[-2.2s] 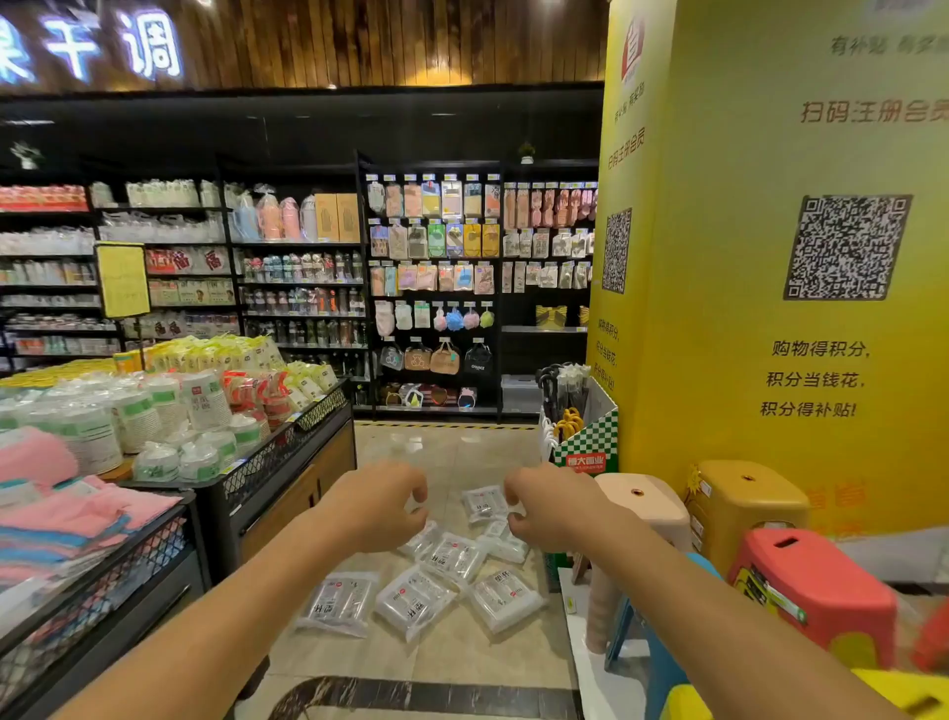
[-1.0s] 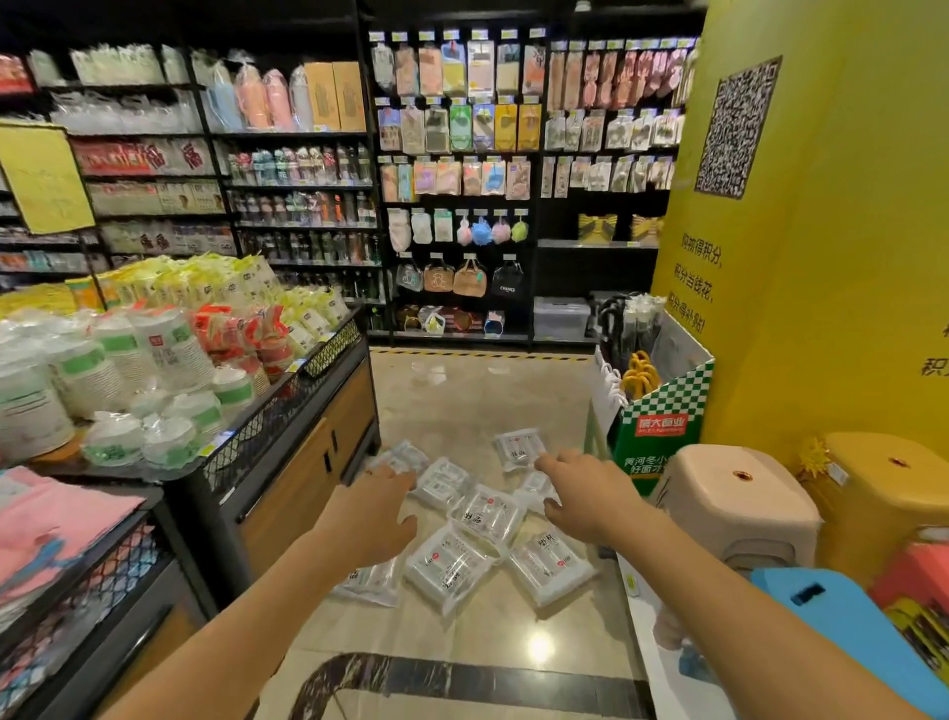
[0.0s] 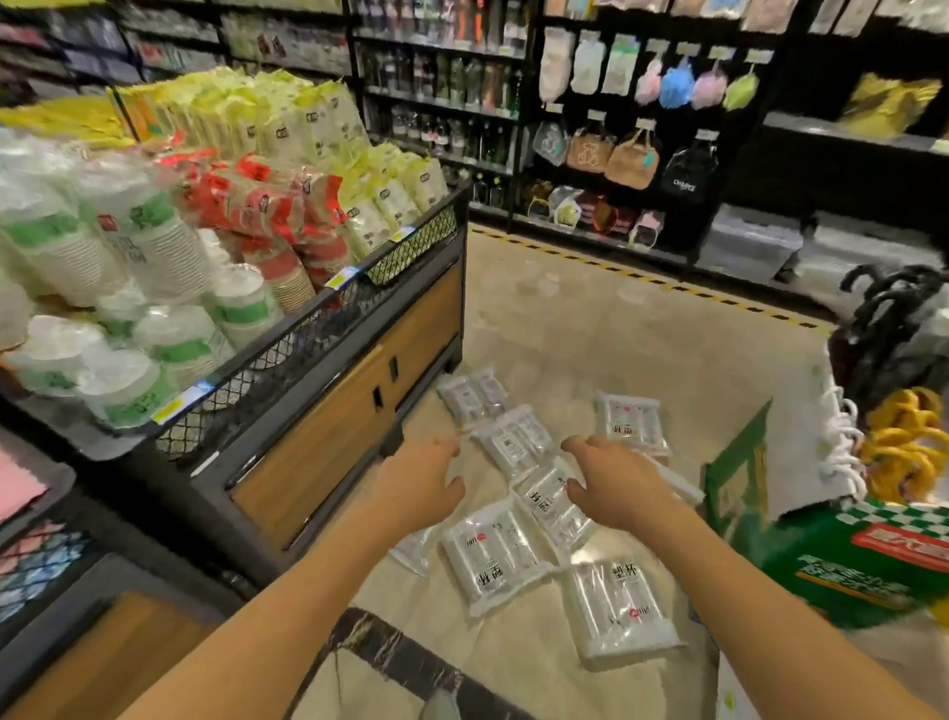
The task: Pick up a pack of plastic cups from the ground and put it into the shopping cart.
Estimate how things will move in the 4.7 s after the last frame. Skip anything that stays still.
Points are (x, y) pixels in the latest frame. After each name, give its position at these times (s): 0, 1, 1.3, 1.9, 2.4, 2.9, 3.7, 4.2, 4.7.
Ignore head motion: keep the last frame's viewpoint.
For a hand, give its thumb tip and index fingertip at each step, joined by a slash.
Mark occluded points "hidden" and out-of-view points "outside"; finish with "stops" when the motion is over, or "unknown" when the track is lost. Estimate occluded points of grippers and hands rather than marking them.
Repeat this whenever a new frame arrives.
clear pack of plastic cups: (494, 555) (494, 555) (494, 555) (490, 546) (478, 454) (419, 330) outside hidden hidden
left hand: (463, 476)/(457, 445) (474, 538)/(463, 524) (471, 558)/(456, 539) (465, 545)/(456, 526) (444, 447)/(429, 429) (349, 326)/(305, 294) unknown
right hand: (568, 479)/(565, 444) (527, 519)/(522, 504) (510, 541)/(508, 518) (505, 527)/(504, 505) (502, 430)/(501, 405) (442, 281)/(425, 239) outside unknown

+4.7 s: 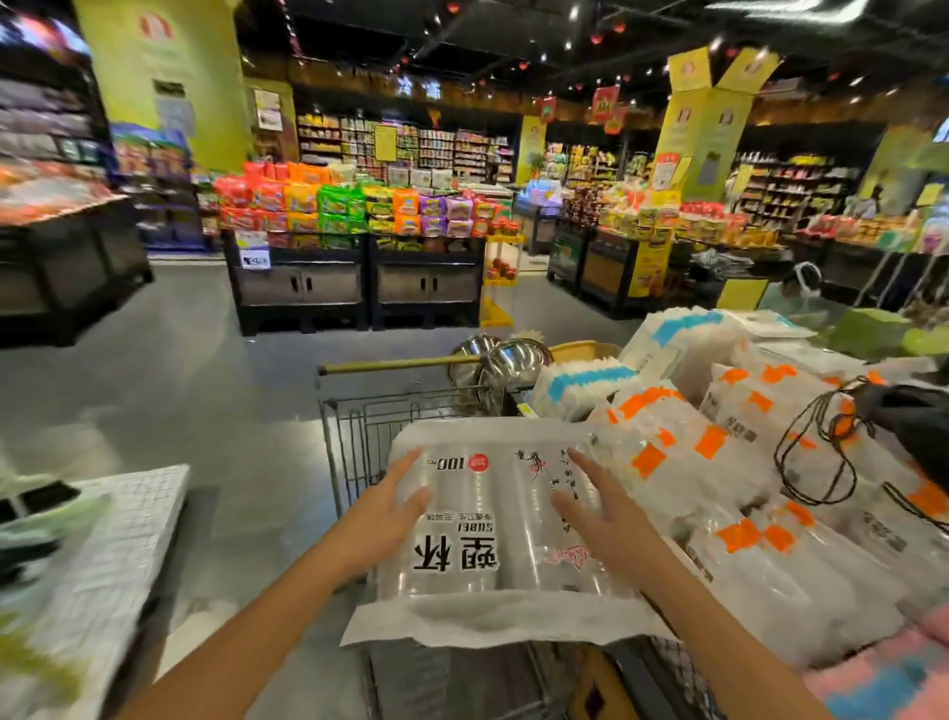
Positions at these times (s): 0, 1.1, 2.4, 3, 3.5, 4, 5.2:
clear pack of plastic cups: (497, 530) (434, 493) (429, 526) hidden hidden hidden hidden
left hand: (434, 487)/(425, 443) (403, 502)/(392, 477) (405, 515)/(400, 515) (416, 376)/(413, 375) (464, 352)/(462, 354) (711, 431)/(715, 420) unknown
right hand: (556, 491)/(570, 447) (464, 495)/(467, 472) (456, 508)/(456, 496) (469, 376)/(470, 378) (523, 373)/(528, 365) (827, 500)/(840, 481) unknown

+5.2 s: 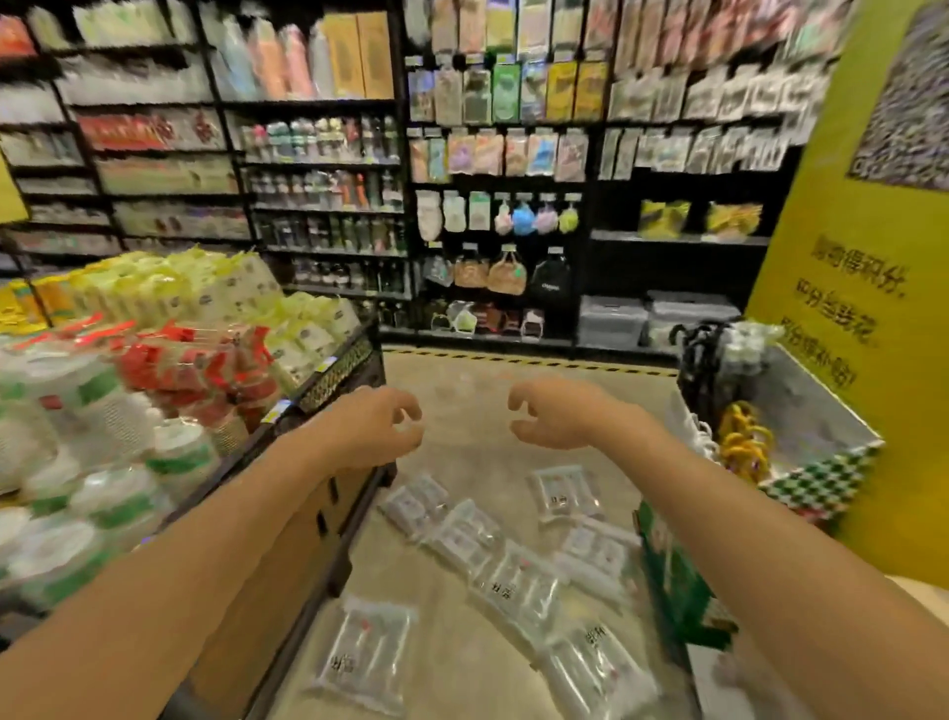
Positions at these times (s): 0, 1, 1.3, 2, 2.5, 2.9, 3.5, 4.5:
clear pack of plastic cups: (596, 671) (596, 671) (596, 671) (598, 664) (585, 582) (521, 417) (367, 321) outside
left hand: (432, 429)/(427, 416) (578, 456)/(570, 444) (573, 494)/(565, 483) (585, 669)/(560, 649) (564, 581)/(541, 552) (495, 415)/(467, 391) (321, 313)/(271, 287) unknown
right hand: (516, 424)/(514, 401) (621, 454)/(617, 444) (616, 489)/(612, 479) (614, 639)/(609, 622) (604, 555)/(600, 537) (545, 392)/(541, 373) (382, 276)/(366, 261) outside

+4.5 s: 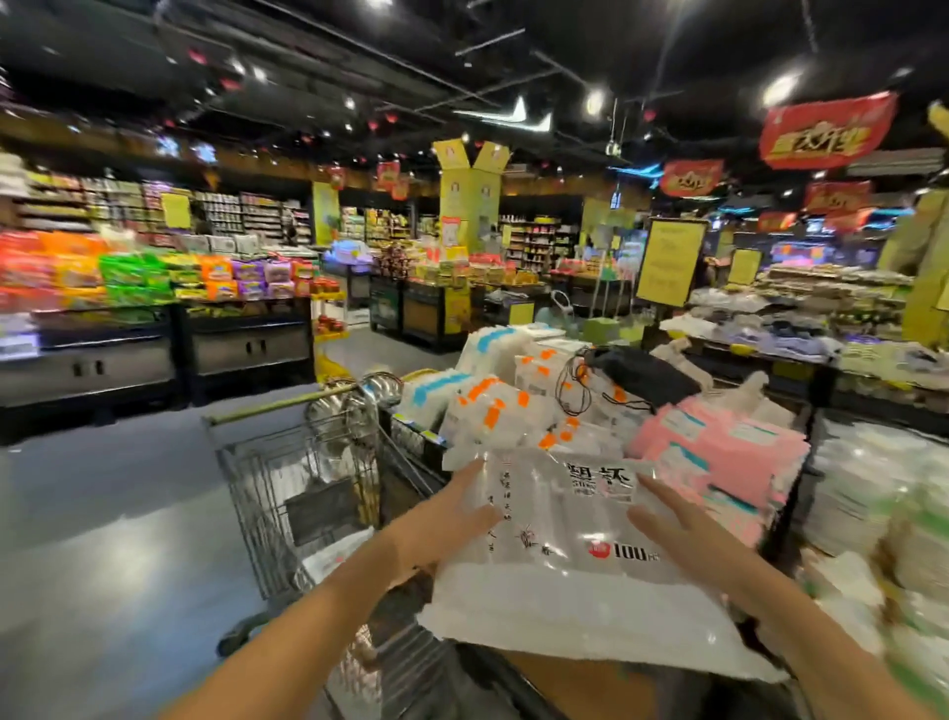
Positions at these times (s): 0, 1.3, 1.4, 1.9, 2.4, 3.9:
clear pack of plastic cups: (571, 557) (392, 452) (380, 451) (358, 478) (382, 548) hidden
left hand: (496, 506)/(480, 457) (352, 430)/(335, 409) (340, 429)/(325, 408) (327, 467)/(307, 451) (364, 577)/(339, 550) (343, 414)/(334, 416)
right hand: (621, 508)/(629, 474) (416, 408)/(418, 395) (406, 411)/(407, 397) (382, 449)/(382, 434) (399, 530)/(396, 515) (368, 407)/(369, 412)

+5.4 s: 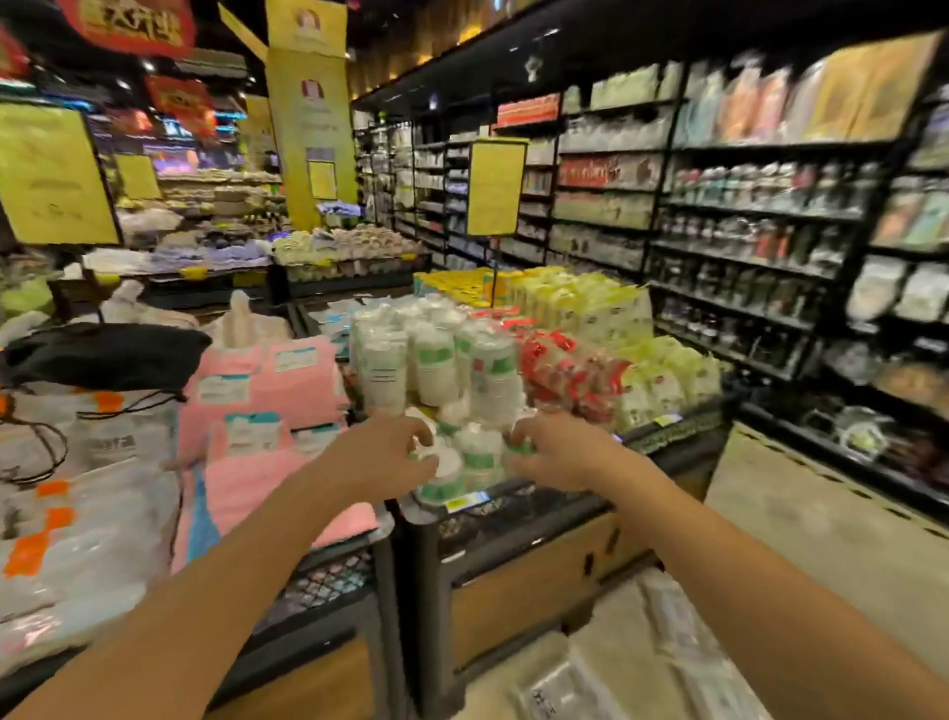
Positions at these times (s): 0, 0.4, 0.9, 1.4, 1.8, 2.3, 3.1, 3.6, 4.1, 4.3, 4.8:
clear pack of plastic cups: (564, 693) (564, 693) (564, 693) (564, 693) (564, 693) (564, 693) (586, 715) (688, 647) (928, 569) outside outside
left hand: (443, 456)/(433, 444) (589, 506)/(586, 496) (689, 542)/(688, 530) (689, 516)/(685, 511) (666, 508)/(673, 504) (626, 603)/(626, 598) (581, 678)/(587, 661) (672, 607)/(683, 591) (915, 527)/(946, 510) outside outside
right hand: (507, 457)/(511, 440) (674, 523)/(683, 520) (779, 581)/(786, 568) (763, 553)/(768, 549) (733, 545)/(746, 548) (659, 659)/(672, 660) outside (720, 670)/(757, 669) outside outside unknown

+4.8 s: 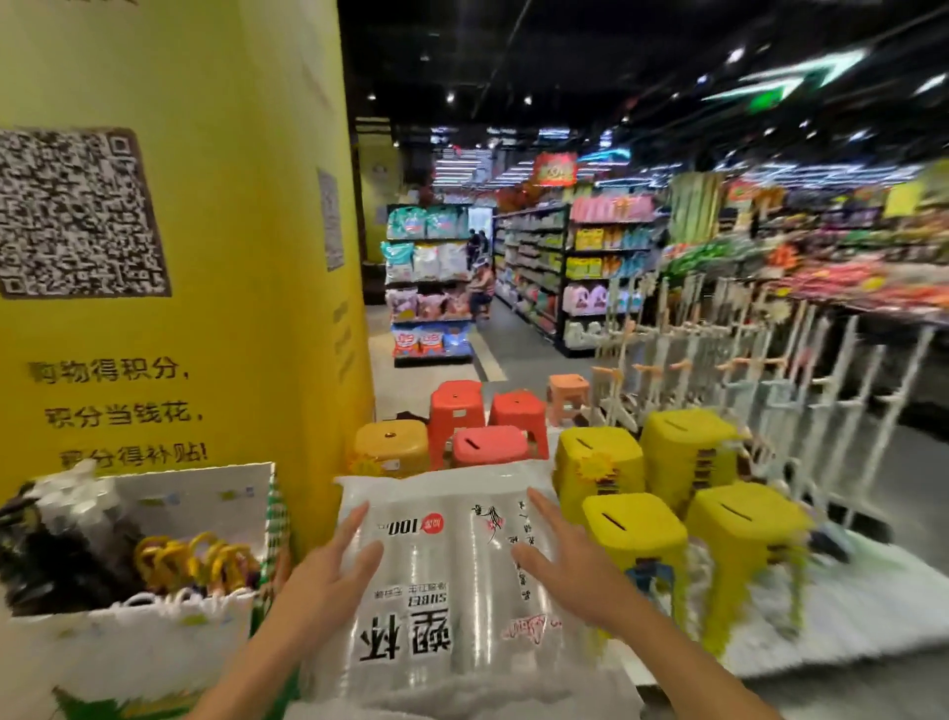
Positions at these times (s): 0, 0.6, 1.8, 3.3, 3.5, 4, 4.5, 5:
clear pack of plastic cups: (457, 591) (875, 637) outside outside outside outside outside hidden
left hand: (388, 539)/(374, 494) (782, 549)/(749, 509) outside outside outside outside outside unknown
right hand: (516, 541)/(531, 487) outside outside outside outside outside unknown

